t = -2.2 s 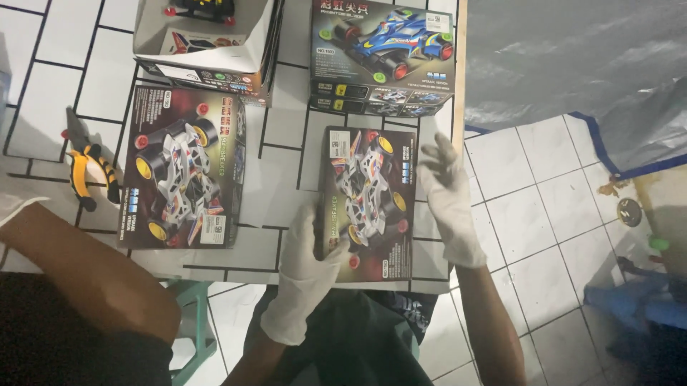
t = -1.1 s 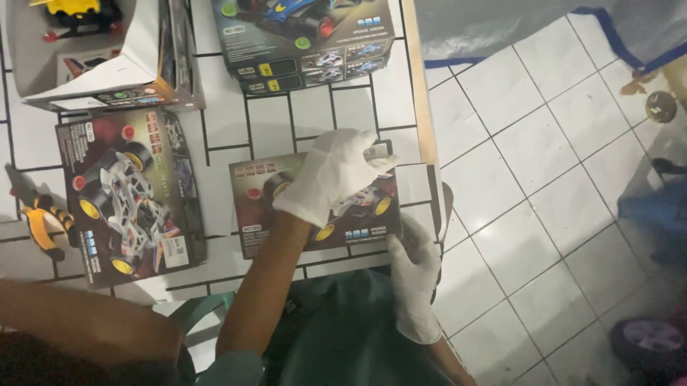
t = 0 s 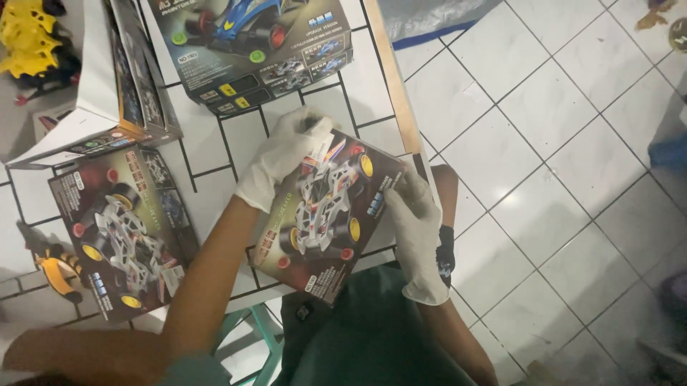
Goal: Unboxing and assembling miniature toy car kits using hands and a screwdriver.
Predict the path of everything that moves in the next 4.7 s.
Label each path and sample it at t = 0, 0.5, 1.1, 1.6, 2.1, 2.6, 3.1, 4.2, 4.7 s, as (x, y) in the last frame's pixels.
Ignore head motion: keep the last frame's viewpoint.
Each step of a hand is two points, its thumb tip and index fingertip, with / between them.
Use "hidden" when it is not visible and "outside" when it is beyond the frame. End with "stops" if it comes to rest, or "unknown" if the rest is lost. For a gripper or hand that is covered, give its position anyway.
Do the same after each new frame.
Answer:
closed maroon kit box with white car picture: (325, 214) (315, 213) (313, 214) (325, 201) (323, 204) (316, 224) outside outside (235, 6)
open grey cardboard box tray: (62, 80) (62, 80) (62, 80) (62, 80) (62, 80) (62, 80) (62, 80) (62, 80) (43, 59)
car sticker sheet: (52, 120) (52, 120) (52, 120) (52, 120) (52, 120) (52, 120) (52, 120) (52, 120) (24, 153)
left hand: (335, 128)/(333, 125) (291, 121)/(300, 112) (374, 129)/(364, 127) (366, 152)/(375, 145) (368, 140)/(377, 140) (337, 117)/(338, 89) (129, 76)/(145, 69) (151, 44)/(146, 30) (126, 101)/(48, 120)
right hand: (381, 193)/(405, 164) (353, 185)/(381, 156) (341, 181)/(363, 157) (339, 166)/(367, 141) (345, 170)/(366, 152) (356, 171)/(362, 134) (388, 2)/(397, 9) outside (352, 29)/(359, 14)

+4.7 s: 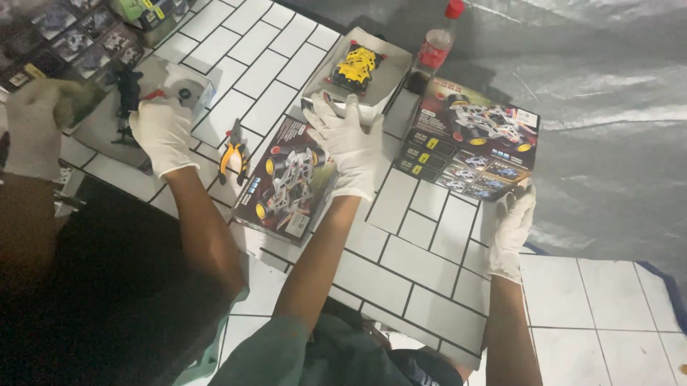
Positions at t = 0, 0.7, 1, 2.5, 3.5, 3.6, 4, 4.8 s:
open grey cardboard box tray: (357, 77) (392, 104) (431, 286) (420, 290) stops
yellow toy car body shell: (357, 64) (406, 81) (455, 282) (429, 291) (424, 298) stops
black toy car chassis: (353, 75) (398, 95) (449, 280) (435, 294) (430, 300) (430, 299) (431, 299) (430, 293)
car sticker sheet: (342, 108) (347, 118) (396, 261) hidden hidden hidden hidden hidden
small red guide roller: hidden hidden (486, 271) (460, 274) hidden hidden hidden (472, 297)
left hand: (384, 123)/(351, 102) (365, 159)/(345, 164) (375, 293)/(368, 290) (420, 313)/(426, 267) (414, 306)/(421, 275) (413, 306)/(422, 275) (413, 305)/(422, 276) (425, 308)/(416, 279)
right hand: (529, 189)/(531, 185) (550, 228)/(570, 216) (543, 267)/(516, 260) (456, 321)/(469, 329) (452, 289)/(458, 289) (454, 295)/(458, 290) (454, 290)/(460, 278) (431, 325)/(443, 300)

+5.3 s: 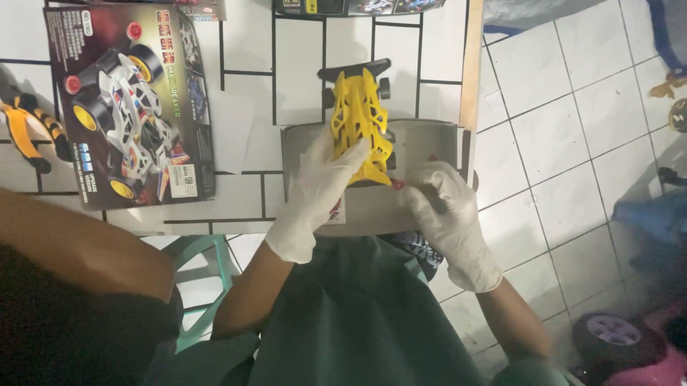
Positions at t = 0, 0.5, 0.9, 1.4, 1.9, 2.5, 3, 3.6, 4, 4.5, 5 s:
yellow toy car body shell: (360, 125) (358, 161) (371, 175) (365, 169) (353, 162) (359, 163) (335, 153) (322, 151) (372, 166) (399, 187) (397, 205)
black toy car chassis: (356, 113) (337, 152) (349, 170) (349, 165) (337, 161) (344, 164) (321, 155) (311, 152) (323, 164) (328, 160) (328, 160)
small red guide roller: (398, 184) (398, 169) (397, 165) (395, 161) stops
left hand: (374, 144)/(349, 117) (366, 187)/(344, 160) (376, 202)/(355, 170) (371, 196)/(350, 166) (359, 175)/(341, 149) (355, 171)/(339, 157) (351, 166)/(329, 150) (339, 159)/(311, 147) (277, 156)/(318, 141) (334, 223)/(312, 219) (416, 217)/(410, 191)
right hand: (404, 189)/(407, 186) (395, 183)/(395, 177) (395, 184)/(397, 175) (381, 175)/(389, 155) (363, 201)/(363, 195) (350, 204)/(364, 186) (361, 181)/(371, 171) (384, 181)/(384, 175) (379, 189)/(396, 158) (425, 197)/(433, 180) (419, 206)/(418, 204)

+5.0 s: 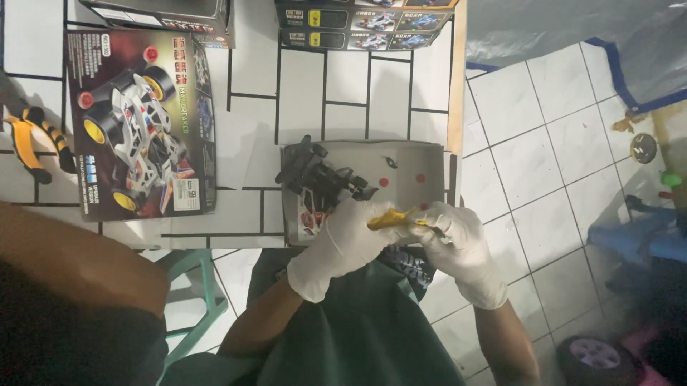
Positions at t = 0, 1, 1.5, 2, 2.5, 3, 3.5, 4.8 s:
yellow toy car body shell: (395, 220) (399, 173) stops
black toy car chassis: (324, 179) (312, 182) (306, 176) (306, 173) (319, 186) (318, 183) (338, 188) (358, 203)
left hand: (410, 233)/(403, 209) (292, 148)/(259, 125) (295, 155)/(287, 132) (307, 164)/(288, 136) (327, 179)/(302, 144) (317, 170)/(300, 139) (324, 168)/(302, 135) (348, 181)/(339, 180)
right hand: (412, 224)/(411, 222) (418, 173)/(419, 160) (308, 190)/(318, 166) (307, 188)/(323, 175) (327, 204)/(338, 191) (328, 212)/(320, 204) (338, 193)/(350, 178) (377, 205)/(376, 189)

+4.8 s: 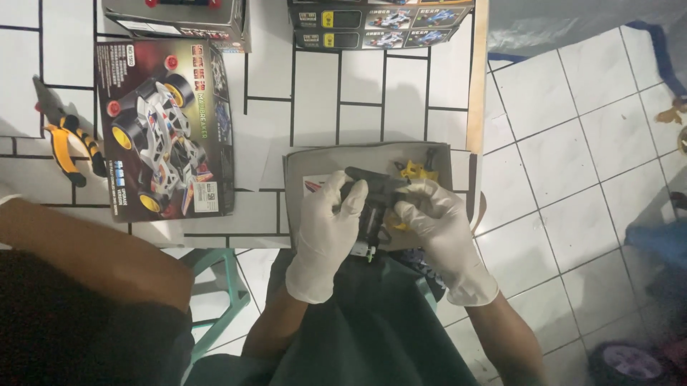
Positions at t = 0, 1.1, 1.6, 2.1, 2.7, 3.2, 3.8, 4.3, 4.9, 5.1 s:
black toy car chassis: (369, 209) (344, 183) stops
small black wheel with axle: hidden hidden hidden (367, 212) (354, 211) (367, 209) (368, 257) (371, 208) (379, 215) (382, 217)
left hand: (361, 185)/(353, 184) (297, 194)/(308, 179) (393, 189)/(387, 195) (406, 195)/(396, 190) (384, 198)/(379, 178) (377, 211)/(386, 188) (379, 262)/(374, 247) (384, 215)/(379, 193) (400, 232)/(398, 216) (399, 229)/(397, 212)
right hand: (390, 209)/(389, 193) (385, 194)/(379, 176) (391, 204)/(395, 191) (393, 213)/(394, 209) (401, 213)/(395, 209) (368, 240)/(366, 230) (398, 276)/(387, 272) (392, 220)/(405, 192) (402, 241)/(404, 228) (398, 244)/(406, 228)

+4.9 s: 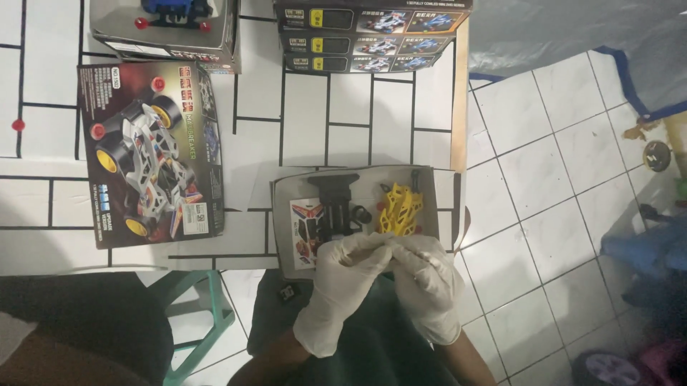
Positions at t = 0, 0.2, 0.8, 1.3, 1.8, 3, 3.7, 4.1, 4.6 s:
black toy car chassis: (336, 208) (336, 208) (336, 208) (342, 217) (352, 227) (346, 199) (363, 205) (327, 192) (336, 199)
left hand: (391, 251)/(388, 235) (390, 248)/(388, 231) (389, 237)/(381, 222) (344, 215)/(326, 208) (362, 245)/(351, 225) (324, 251)/(318, 227) (329, 237)/(334, 214) (300, 231)/(312, 207) (302, 240)/(319, 233)
right hand: (392, 260)/(394, 248) (389, 262)/(396, 247) (387, 227)/(395, 235) (356, 206)/(352, 182) (354, 224)/(344, 210) (331, 238)/(336, 225) (333, 233)/(341, 225) (353, 239)/(354, 224) (318, 227)/(321, 221)

